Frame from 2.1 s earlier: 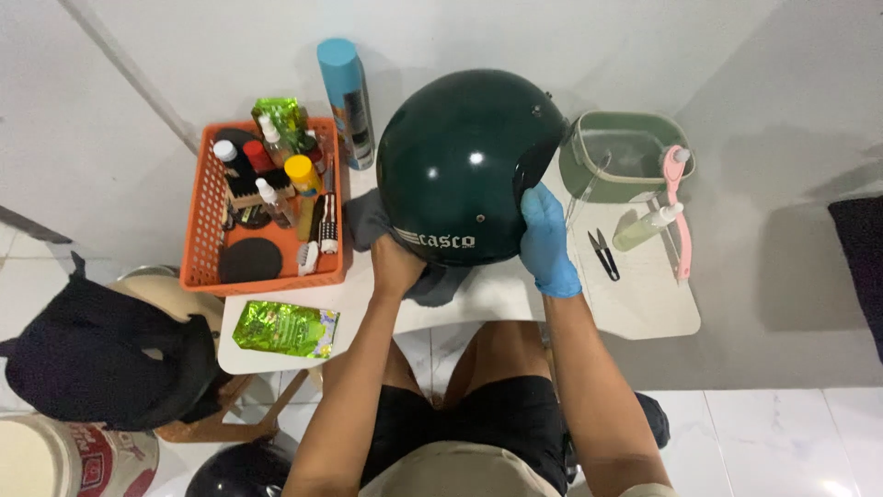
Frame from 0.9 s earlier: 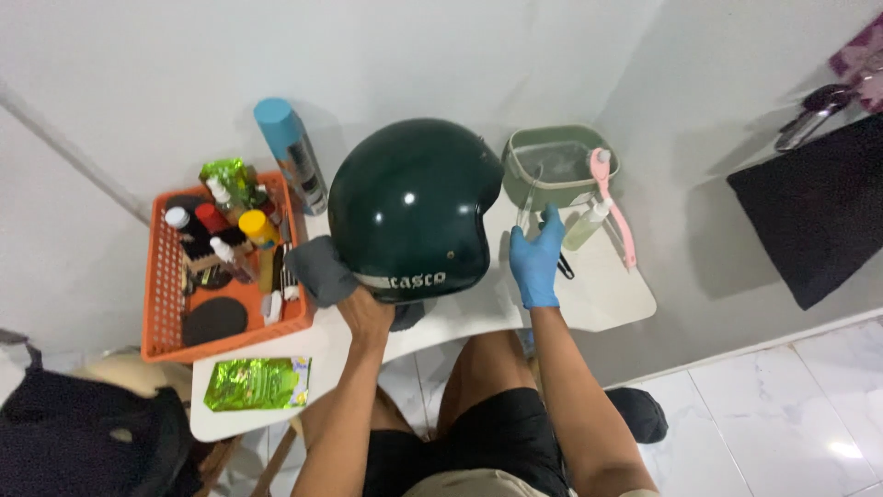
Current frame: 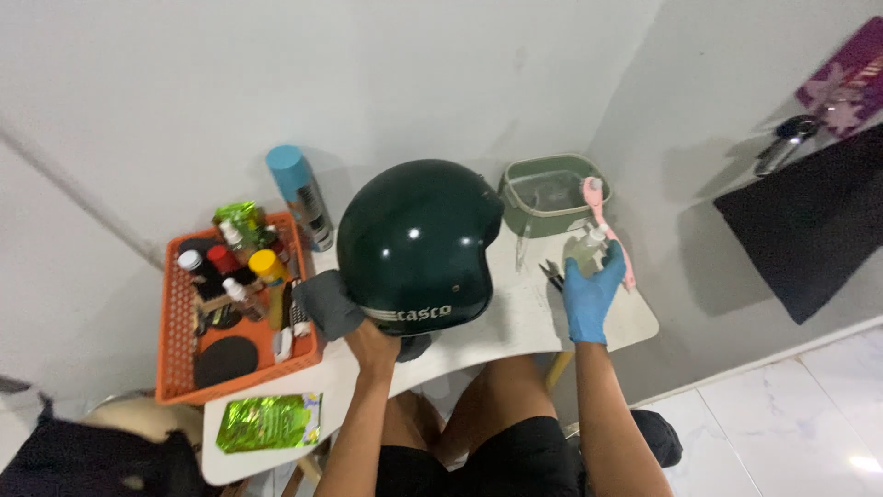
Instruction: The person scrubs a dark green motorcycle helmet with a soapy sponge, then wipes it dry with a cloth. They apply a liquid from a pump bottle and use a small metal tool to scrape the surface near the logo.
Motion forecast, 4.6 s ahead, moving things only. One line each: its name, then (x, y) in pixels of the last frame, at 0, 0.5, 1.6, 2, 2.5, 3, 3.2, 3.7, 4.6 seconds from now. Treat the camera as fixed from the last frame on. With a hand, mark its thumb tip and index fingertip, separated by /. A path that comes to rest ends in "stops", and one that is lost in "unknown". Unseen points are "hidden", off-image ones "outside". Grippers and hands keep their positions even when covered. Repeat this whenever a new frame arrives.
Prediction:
dark green motorcycle helmet: (417, 246) (414, 254) (399, 236) (423, 241) (418, 245) (437, 235) (437, 232) (419, 233) (444, 242)
dark grey cloth: (334, 306) (330, 313) (321, 312) (339, 298) (335, 307) (358, 291) (364, 291) (346, 293) (364, 292)
small translucent pump spray bottle: (589, 248) (610, 250) (426, 331) (468, 330) (474, 330) (480, 330) (484, 331) (511, 344) (526, 323)
left hand: (401, 298)/(373, 296) (406, 305)/(375, 298) (383, 302)/(346, 294) (398, 313)/(386, 313) (395, 306)/(377, 302) (418, 301)/(395, 296) (401, 304)/(401, 315) (383, 297)/(369, 284) (401, 298)/(377, 281)
right hand: (570, 261)/(612, 244) (612, 234)/(631, 224) (442, 276)/(435, 285) (493, 279)/(472, 271) (493, 277)/(469, 266) (504, 274)/(492, 283) (504, 283)/(495, 294) (519, 315)/(511, 294) (509, 308)/(535, 264)

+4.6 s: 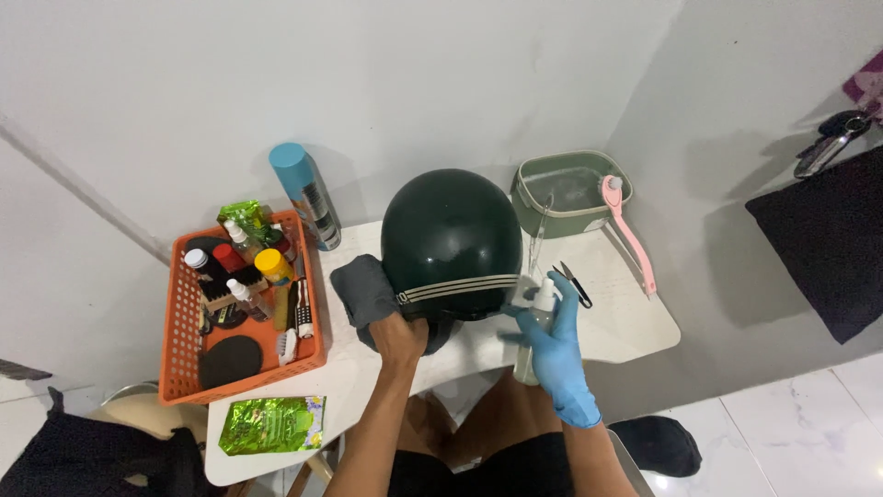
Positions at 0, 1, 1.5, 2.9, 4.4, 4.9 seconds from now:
dark grey cloth: (368, 294) (359, 297) (360, 294) (367, 301) (383, 309) (381, 309)
small translucent pump spray bottle: (534, 331) (491, 305) (537, 293) (592, 253) (607, 260) (607, 260)
clear plastic toothbrush: (537, 239) (537, 239) (537, 239) (537, 239) (524, 318) (515, 323)
left hand: (406, 301)/(382, 283) (400, 310)/(389, 298) (404, 317)/(384, 291) (409, 316)/(388, 296) (433, 319)/(395, 298) (433, 316)/(394, 295)
right hand: (516, 316)/(544, 271) (476, 309)/(484, 274) (521, 296)/(536, 264) (579, 251)/(601, 231) (524, 336)/(519, 335) (514, 352)/(516, 350)

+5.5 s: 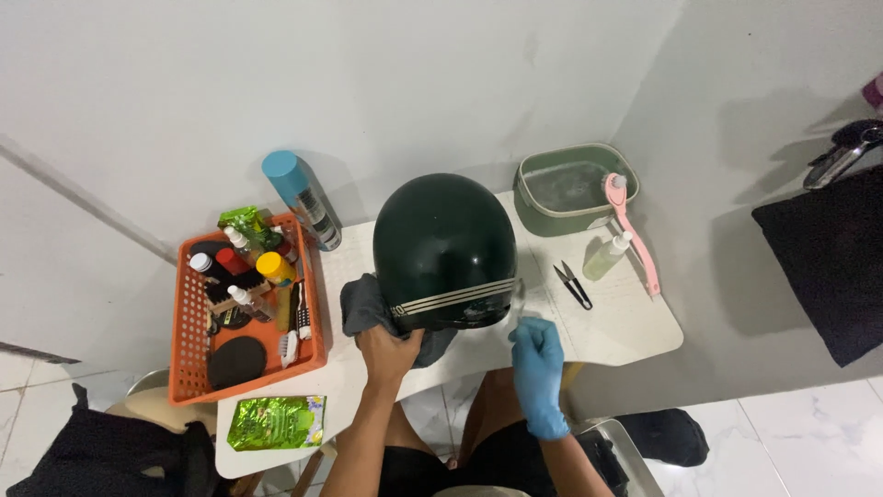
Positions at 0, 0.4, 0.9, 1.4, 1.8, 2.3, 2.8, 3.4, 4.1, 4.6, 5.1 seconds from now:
dark green motorcycle helmet: (444, 251) (431, 257) (410, 244) stops
dark grey cloth: (370, 308) (355, 310) (347, 314) stops
clear plastic toothbrush: (519, 302) (501, 294) (448, 299) (482, 282) (443, 308) (484, 283) (485, 285) (490, 282) (469, 288) (475, 276) (479, 297)
left hand: (423, 320)/(379, 293) (386, 330)/(359, 300) (378, 325)/(366, 315) (381, 321)/(377, 328) (383, 319)/(367, 312) (385, 321)/(372, 319) (386, 319)/(372, 313) (385, 320)/(368, 313) (386, 315)/(357, 305) (385, 321)/(356, 309) (384, 313)/(366, 313)
right hand: (519, 337)/(517, 333) (502, 316)/(500, 311) (464, 309)/(461, 304) (488, 304)/(484, 301) (461, 324)/(454, 322) (487, 300)/(485, 301) (492, 311)/(486, 307) (494, 306)/(490, 303) (477, 306)/(472, 307) (491, 295)/(485, 296) (488, 309)/(485, 311)

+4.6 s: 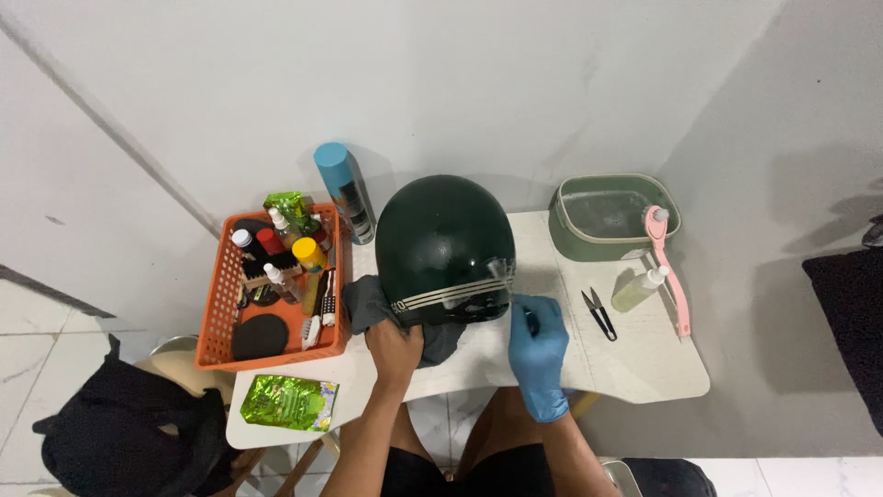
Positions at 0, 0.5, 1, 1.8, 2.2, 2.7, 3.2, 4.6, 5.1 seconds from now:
clear plastic toothbrush: (508, 286) (508, 308) (506, 316) (483, 315) (500, 292) (499, 300) (507, 315) (467, 321) (470, 318)
left hand: (410, 319)/(384, 303) (412, 310)/(395, 308) (415, 316)/(388, 297) (411, 313)/(398, 311) (409, 312)/(397, 313) (417, 319)/(393, 302) (417, 319)/(388, 296) (419, 311)/(405, 316) (420, 313)/(402, 314)
right hand: (521, 307)/(514, 307) (514, 322)/(512, 323) (509, 346)/(506, 340) (502, 311)/(497, 306) (511, 304)/(505, 301) (511, 323)/(507, 316) (516, 334)/(512, 333) (487, 331)/(483, 325) (492, 330)/(489, 323)

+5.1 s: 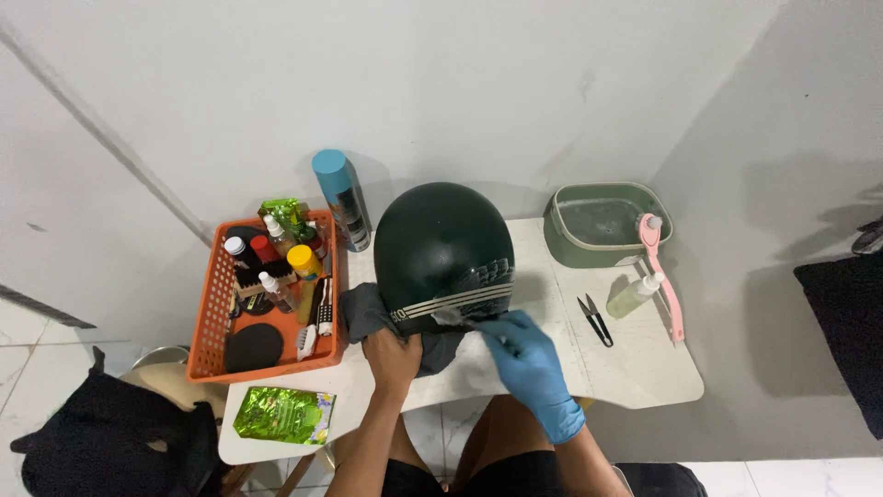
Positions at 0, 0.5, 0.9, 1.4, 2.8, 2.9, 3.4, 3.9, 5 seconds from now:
small translucent pump spray bottle: (633, 295) (633, 295) (633, 295) (633, 295) (568, 276) (603, 278) (645, 297) (642, 309) (642, 309)
clear plastic toothbrush: (462, 322) (491, 308) (490, 310) (530, 302) (538, 312) (538, 312) (538, 312) (538, 312) (510, 317)
right hand: (484, 333)/(481, 326) (506, 317)/(502, 317) (503, 320)/(500, 319) (538, 323)/(539, 308) (550, 274)/(583, 233) (586, 275)/(614, 251) (629, 289)/(653, 280) (538, 327)/(571, 302) (514, 349)/(512, 340)

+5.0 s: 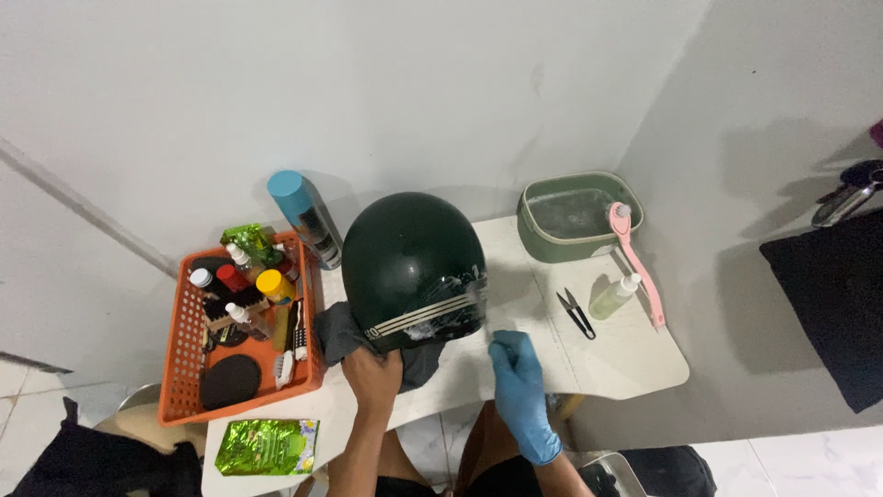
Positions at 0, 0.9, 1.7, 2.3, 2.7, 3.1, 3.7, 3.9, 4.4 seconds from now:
clear plastic toothbrush: (484, 320) (446, 335) (471, 336) (475, 338) (446, 344) (463, 332) (485, 329) (463, 349) (483, 341)
left hand: (388, 339)/(372, 335) (389, 344)/(380, 354) (390, 340)/(371, 327) (391, 344)/(371, 331) (390, 343)/(378, 344) (395, 338)/(366, 322) (393, 342)/(381, 350) (397, 339)/(364, 322) (397, 342)/(380, 343)
right hand: (495, 350)/(492, 341) (466, 349)/(461, 342) (479, 371)/(477, 366) (481, 361)/(482, 352) (460, 366)/(456, 358) (477, 348)/(476, 337) (494, 357)/(492, 345) (477, 373)/(474, 364) (488, 369)/(487, 364)

